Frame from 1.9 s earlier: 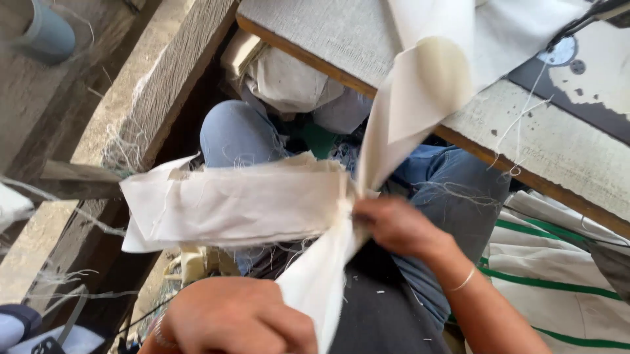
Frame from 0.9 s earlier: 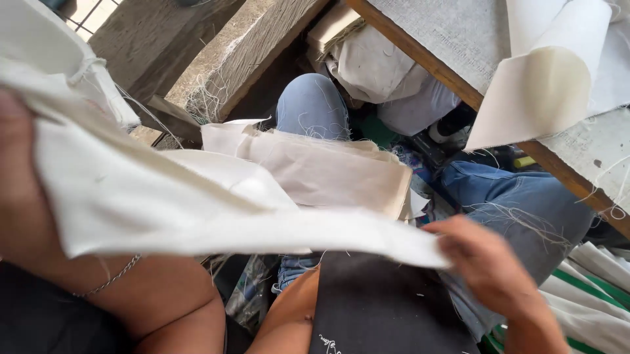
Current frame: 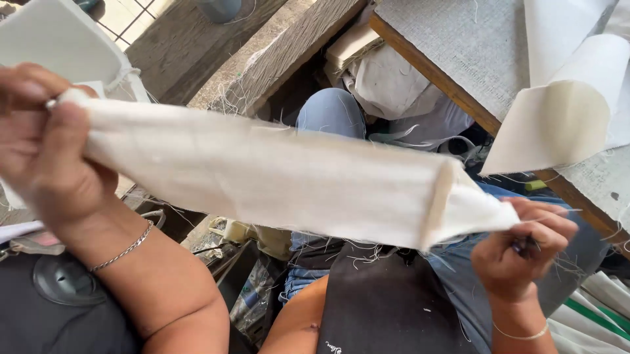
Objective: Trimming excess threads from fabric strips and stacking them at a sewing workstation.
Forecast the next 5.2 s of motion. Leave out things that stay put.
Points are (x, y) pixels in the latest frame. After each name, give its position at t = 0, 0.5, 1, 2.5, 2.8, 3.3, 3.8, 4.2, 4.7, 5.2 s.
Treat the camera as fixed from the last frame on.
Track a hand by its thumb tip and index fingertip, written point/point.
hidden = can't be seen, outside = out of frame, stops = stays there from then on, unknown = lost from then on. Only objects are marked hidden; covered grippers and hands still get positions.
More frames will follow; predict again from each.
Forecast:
white fabric strip: (285, 182) (310, 193) (353, 185) (334, 163) stops
white fabric strip: (556, 116) (556, 116) (556, 116) (535, 5) outside (466, 2) (485, 114) (481, 115) (494, 114) (502, 122)
thread snips: (525, 244) (481, 265) hidden (458, 227) (448, 235) (445, 236) (551, 179) (530, 124) (507, 178) (486, 176)
left hand: (74, 102)/(68, 104) (189, 95)/(180, 79) (311, 127)/(303, 124) (502, 71)/(548, 45) outside (497, 64)/(502, 42) (456, 158)/(460, 150) (448, 161)/(451, 154) (462, 188)/(481, 154) (473, 194)/(495, 156)
right hand: (517, 220)/(516, 233) (493, 249)/(482, 256) (443, 247)/(426, 239) (447, 228)/(450, 214) (438, 238)/(441, 225) (442, 240)/(443, 220) (539, 189)/(556, 171) (551, 135)/(545, 127) (517, 183)/(525, 167) (511, 189)/(498, 169)

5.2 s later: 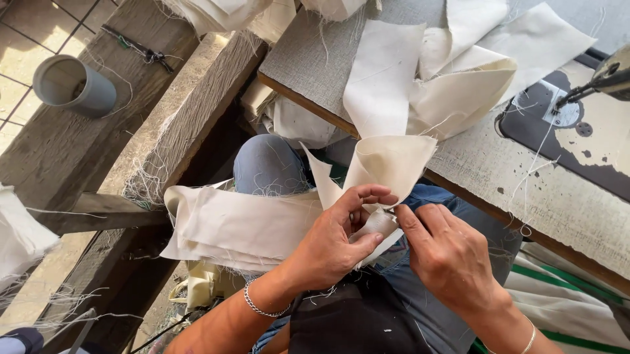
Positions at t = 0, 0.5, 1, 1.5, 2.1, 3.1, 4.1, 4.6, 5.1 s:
white fabric strip: (389, 162) (394, 180) (239, 304) (246, 337) (242, 220) (242, 220) (242, 220) hidden hidden
white fabric strip: (463, 91) (463, 91) (463, 91) (463, 91) (463, 91) (430, 146) (415, 171) (367, 255) (228, 288)
thread snips: (392, 211) (404, 221) (494, 262) outside (404, 268) (423, 177) (443, 209) (505, 172) (499, 251)
left hand: (382, 236)/(390, 196) (368, 299)/(371, 261) outside outside (388, 149)/(362, 125) (402, 193)/(411, 154) (385, 224)/(414, 174) (264, 229)/(288, 178) outside
right hand: (415, 219)/(400, 204) (431, 192)/(389, 200) (438, 260)/(472, 255) (441, 322)/(465, 318) (392, 266)/(396, 252) (425, 182)/(424, 164) (427, 211)/(439, 186) (469, 165)/(478, 154) (502, 227)/(505, 239)

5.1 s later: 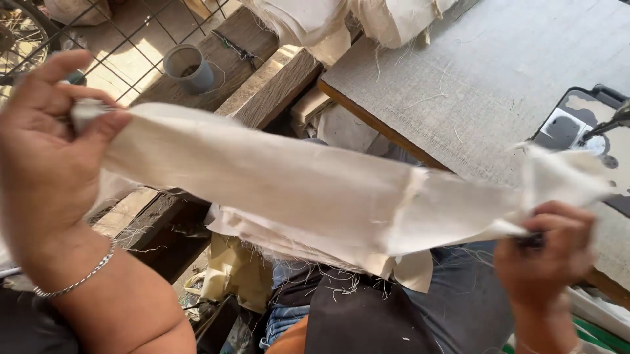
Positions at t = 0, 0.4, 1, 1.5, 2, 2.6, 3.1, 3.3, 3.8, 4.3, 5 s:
white fabric strip: (315, 192) (320, 215) (334, 202) (334, 202) (320, 196) hidden hidden hidden hidden hidden hidden
stack of white fabric strips: (300, 248) (300, 248) (300, 248) (322, 208) (323, 206) (327, 205) (327, 204) (323, 201) stops
thread snips: (530, 239) (433, 264) (560, 149) hidden hidden hidden hidden hidden hidden hidden hidden
left hand: (134, 111)/(92, 57) (258, 176)/(264, 146) (314, 205)/(300, 167) (346, 205)/(332, 166) (279, 194)/(278, 175) (347, 202)/(343, 183) (336, 201)/(333, 193) (328, 206)/(329, 198) (321, 204)/(315, 210) (325, 209)/(322, 197) (321, 207)/(322, 210)
right hand: (534, 218)/(536, 227) (443, 272)/(444, 253) (528, 156)/(558, 141) (395, 221)/(406, 195) (363, 237)/(378, 201) (348, 227)/(366, 201) (344, 223)/(355, 218) (346, 227)/(349, 205) (339, 211)/(343, 201) (334, 208)/(341, 199) (339, 201)/(341, 201)

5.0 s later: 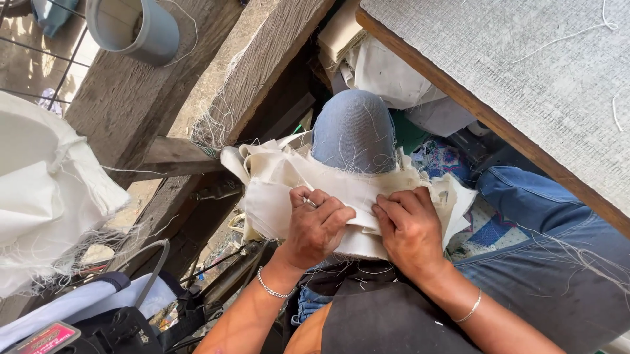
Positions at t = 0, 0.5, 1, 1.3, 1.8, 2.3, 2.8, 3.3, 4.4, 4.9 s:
left hand: (352, 209)/(353, 215) (351, 210)/(344, 227) (348, 205)/(362, 199) (347, 214)/(345, 232) (339, 218)/(353, 220) (348, 218)/(353, 227) (334, 220)/(352, 224) (347, 217)/(349, 230) (349, 215)/(363, 213) (345, 218)/(347, 223)
right hand: (375, 202)/(379, 201) (385, 209)/(388, 201) (375, 217)/(379, 224) (383, 209)/(383, 204) (377, 212)/(378, 215) (377, 218)/(380, 215) (368, 238)/(366, 236) (376, 204)/(378, 197) (376, 205)/(377, 210) (376, 200)/(375, 199)

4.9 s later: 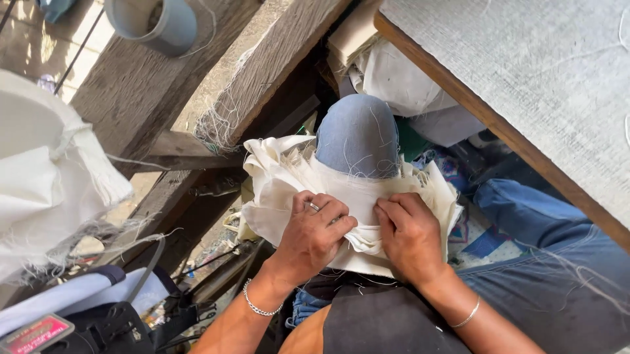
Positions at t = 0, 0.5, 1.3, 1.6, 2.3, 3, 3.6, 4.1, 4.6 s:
left hand: (348, 220)/(351, 226) (338, 219)/(347, 229) (343, 229)/(344, 241) (341, 229)/(343, 239) (354, 223)/(345, 218) (326, 222)/(361, 204) (327, 225)/(359, 218) (319, 239)/(334, 247) (333, 235)/(344, 226)
right hand: (380, 204)/(379, 203) (368, 233)/(370, 229) (374, 218)/(377, 213) (347, 224)/(356, 216) (379, 196)/(377, 199) (371, 232)/(374, 231) (368, 245)/(366, 243) (363, 261)/(383, 256) (373, 230)/(377, 225)

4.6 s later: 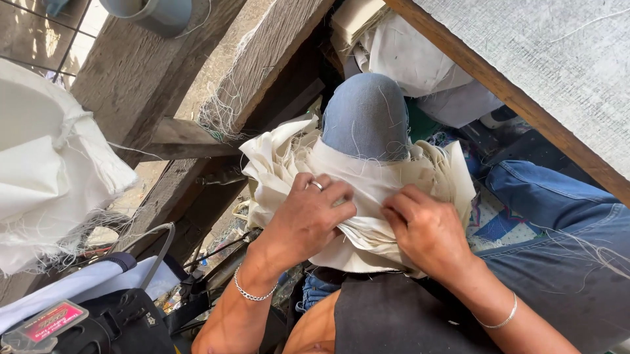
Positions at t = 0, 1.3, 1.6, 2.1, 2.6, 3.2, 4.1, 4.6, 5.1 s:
left hand: (339, 220)/(350, 212) (332, 224)/(339, 235) (333, 231)/(337, 240) (336, 236)/(336, 241) (330, 237)/(335, 242) (330, 233)/(367, 216) (346, 221)/(352, 217) (351, 219)/(354, 215) (336, 222)/(348, 227)
right hand: (380, 215)/(384, 210) (381, 230)/(383, 230) (378, 233)/(383, 230) (373, 236)/(388, 236) (373, 237)/(388, 232) (373, 242)/(380, 240) (393, 180)/(398, 182) (396, 195)/(402, 188) (386, 241)/(374, 225)

